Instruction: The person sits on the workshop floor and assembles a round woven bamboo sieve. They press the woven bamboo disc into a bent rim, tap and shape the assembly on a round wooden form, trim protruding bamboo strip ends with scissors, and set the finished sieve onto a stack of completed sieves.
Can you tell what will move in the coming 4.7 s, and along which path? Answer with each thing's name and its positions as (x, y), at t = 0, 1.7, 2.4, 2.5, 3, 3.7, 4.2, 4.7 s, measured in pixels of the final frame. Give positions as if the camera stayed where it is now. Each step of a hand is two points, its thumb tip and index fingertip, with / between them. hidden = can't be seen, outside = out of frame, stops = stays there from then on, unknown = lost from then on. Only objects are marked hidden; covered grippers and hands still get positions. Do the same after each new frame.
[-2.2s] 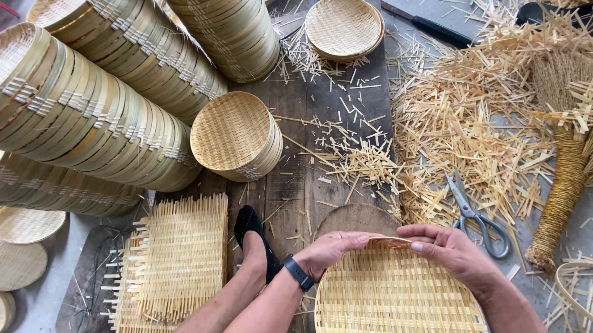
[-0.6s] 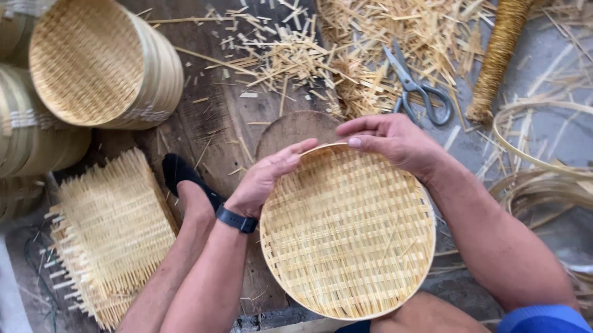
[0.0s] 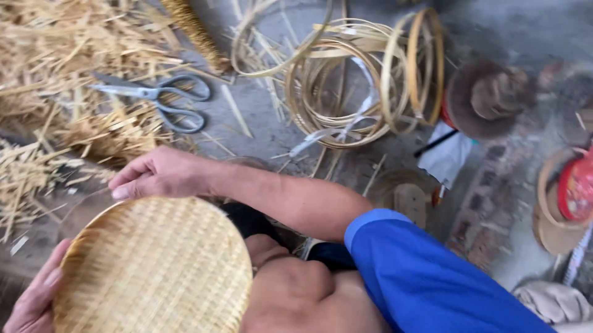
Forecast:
round woven bamboo sieve: (153, 276) (176, 276) (173, 285) (170, 286) (167, 288) (161, 286) (139, 253) (147, 255)
teal plastic clip: hidden (385, 107) (96, 206) (99, 203) (86, 207) (97, 213) (59, 218) (56, 231)
left hand: (53, 274)/(65, 247) (95, 250)/(104, 219) (94, 252)/(100, 220) (92, 252)/(99, 220) (89, 254)/(95, 221) (79, 258)/(85, 226) (52, 274)/(66, 260) (57, 280)/(77, 265)
right hand: (123, 195)/(118, 190) (377, 107)/(374, 102) (101, 192)/(89, 190) (102, 188)/(89, 188) (95, 215)/(76, 203) (109, 210)/(69, 176) (164, 173)/(157, 168) (149, 176)/(143, 169)

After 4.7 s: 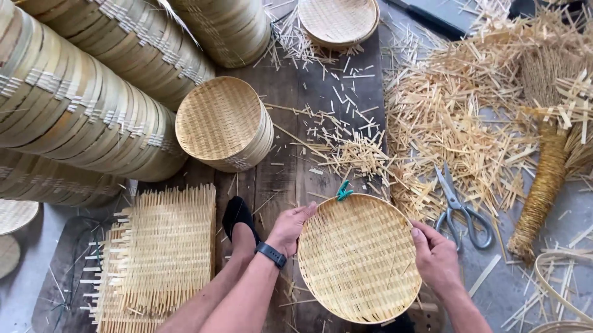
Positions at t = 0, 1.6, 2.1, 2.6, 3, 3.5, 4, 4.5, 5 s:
round woven bamboo sieve: (359, 258) (337, 2) (340, 44) hidden hidden hidden hidden hidden hidden
square woven bamboo mat: (171, 250) (171, 250) (171, 250) (157, 244) (155, 203) (331, 219) (331, 223) (341, 221) (339, 221)
left hand: (313, 206)/(319, 210) (320, 42)/(320, 39) (229, 213)/(222, 198) (199, 265)/(177, 263) (150, 251)/(145, 250) (310, 284)/(326, 263) (289, 226)/(285, 223) (302, 226)/(281, 215) (337, 269)/(338, 268)

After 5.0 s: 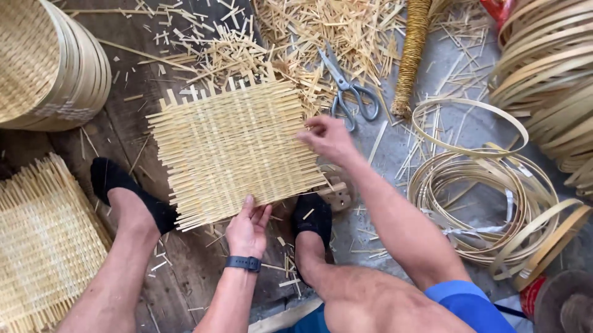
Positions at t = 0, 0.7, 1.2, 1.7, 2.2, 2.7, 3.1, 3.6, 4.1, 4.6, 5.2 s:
square woven bamboo mat: (236, 151) (221, 165) stops
bamboo rim hoop: (470, 128) (316, 148) (325, 254) (333, 246) (263, 131) (247, 145) (225, 159) (231, 155) (236, 148) (240, 147) (237, 151)
left hand: (250, 199)/(251, 198) (216, 158)/(252, 154) (191, 220)/(198, 245) (160, 190)/(202, 246) (109, 168)/(136, 183) (127, 153)/(143, 171) (140, 165)/(144, 166) (167, 174)/(162, 169) (178, 175)/(171, 170) (181, 172)/(175, 168) (211, 108)/(198, 92)
right hand: (304, 137)/(315, 124) (348, 251)/(347, 237) (212, 266)/(211, 244) (219, 248)/(205, 250) (316, 96)/(296, 110) (300, 107)/(285, 126) (274, 143)/(278, 134) (273, 141)/(275, 130) (278, 134)/(282, 128) (282, 132)/(286, 126) (231, 215)/(210, 171)

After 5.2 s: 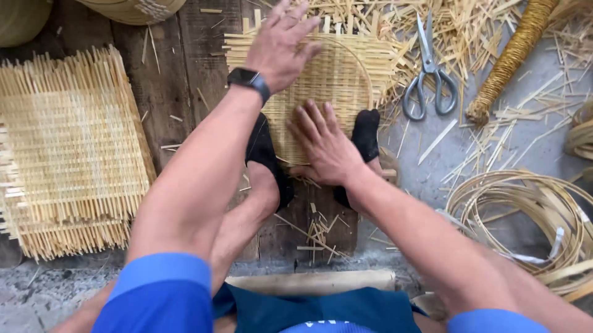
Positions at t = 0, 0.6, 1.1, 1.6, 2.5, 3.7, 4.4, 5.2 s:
square woven bamboo mat: (310, 94) (324, 95) (326, 92) (331, 92) (320, 95) (316, 119) (325, 127) (312, 131)
bamboo rim hoop: (313, 99) (324, 104) (320, 105) (322, 103) (313, 101) (314, 111) (315, 113) (305, 128)
round wooden form: hidden hidden hidden hidden hidden hidden (315, 108) (305, 126)
gray metal scissors: (429, 69) (429, 69) (429, 69) (429, 69) (429, 69) (429, 69) (429, 69) (420, 130)
left hand: (317, 40)/(308, 17) (322, 37)/(320, 25) (317, 43)/(322, 37) (328, 26)/(321, 40) (320, 33)/(314, 43) (286, 62)/(262, 60) (305, 182)/(317, 175) (316, 141)/(322, 92)
right hand: (296, 162)/(295, 109) (286, 162)/(293, 123) (290, 149)/(288, 125) (343, 37)/(340, 35) (361, 39)/(359, 65) (405, 102)/(405, 90) (404, 118)/(419, 110) (400, 148)/(403, 139)

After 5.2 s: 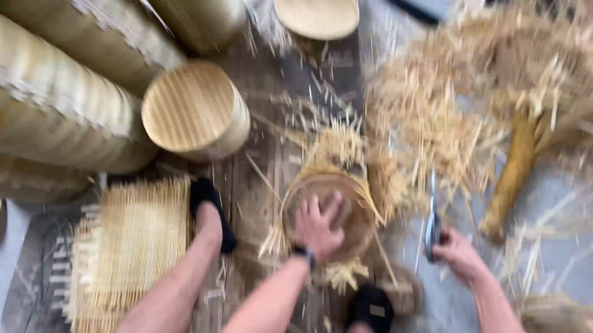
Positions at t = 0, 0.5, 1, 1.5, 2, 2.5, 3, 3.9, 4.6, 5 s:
square woven bamboo mat: (329, 217) (337, 206) (337, 217) (339, 215) (338, 217) (335, 215) (330, 210) stops
bamboo rim hoop: (329, 217) (337, 204) (337, 217) (340, 215) (340, 216) (336, 215) (331, 210) stops
round wooden form: (329, 216) (337, 202) (337, 215) (340, 212) (340, 215) (336, 213) stops
gray metal scissors: (433, 222) (413, 229) (409, 214) (397, 199) (400, 200) (402, 196) (405, 195) (396, 214) (399, 201) (395, 193)
left hand: (340, 230)/(341, 189) (354, 216)/(340, 178) (354, 219)/(336, 182) (350, 228)/(346, 186) (345, 236)/(352, 193) (335, 233)/(349, 188) (335, 230)/(348, 193) (343, 251)/(352, 211) (349, 244)/(346, 192) (354, 234)/(328, 186)
right hand: (425, 241)/(429, 233) (402, 250)/(426, 240) (405, 219)/(423, 218) (403, 214)/(419, 205) (412, 212)/(417, 204) (411, 206)/(416, 201) (413, 204)/(418, 203) (383, 220)/(391, 232) (405, 220)/(414, 210) (393, 207)/(408, 199)

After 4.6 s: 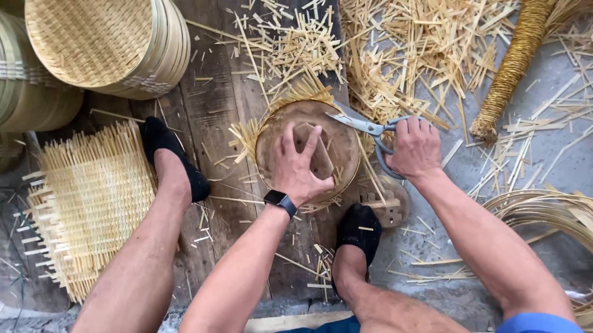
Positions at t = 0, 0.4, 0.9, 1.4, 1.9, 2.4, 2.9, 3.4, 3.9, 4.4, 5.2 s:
square woven bamboo mat: (307, 151) (308, 149) (308, 150) (309, 151) (310, 147) (305, 148) (305, 152) (305, 153) (301, 148) (314, 166) (318, 168)
bamboo rim hoop: (308, 151) (308, 149) (308, 150) (309, 151) (310, 147) (305, 148) (305, 152) (305, 153) (301, 148) (314, 166) (318, 168)
round wooden form: (308, 150) (308, 148) (307, 148) (308, 150) (308, 146) (304, 147) (304, 151) (304, 153) (299, 148) (310, 166) (320, 171)
gray metal scissors: (376, 130) (370, 119) (372, 119) (381, 125) (377, 117) (378, 118) (373, 122) (374, 120) (415, 133) (449, 68) (433, 99)
left hand: (330, 181)/(320, 125) (335, 170)/(297, 122) (328, 171)/(302, 122) (318, 174)/(300, 118) (317, 175)/(304, 118) (337, 165)/(307, 122) (321, 182)/(318, 138) (312, 192)/(323, 146) (326, 171)/(306, 134) (324, 171)/(300, 141) (344, 117)/(334, 117)
right hand: (392, 146)/(402, 133) (377, 133)/(394, 122) (383, 127)/(399, 123) (398, 128)/(406, 126) (394, 128)/(402, 123) (390, 123)/(403, 120) (386, 127)/(401, 120) (385, 130)/(396, 121) (410, 151)/(423, 155) (431, 96)/(451, 102) (362, 148)/(365, 150)

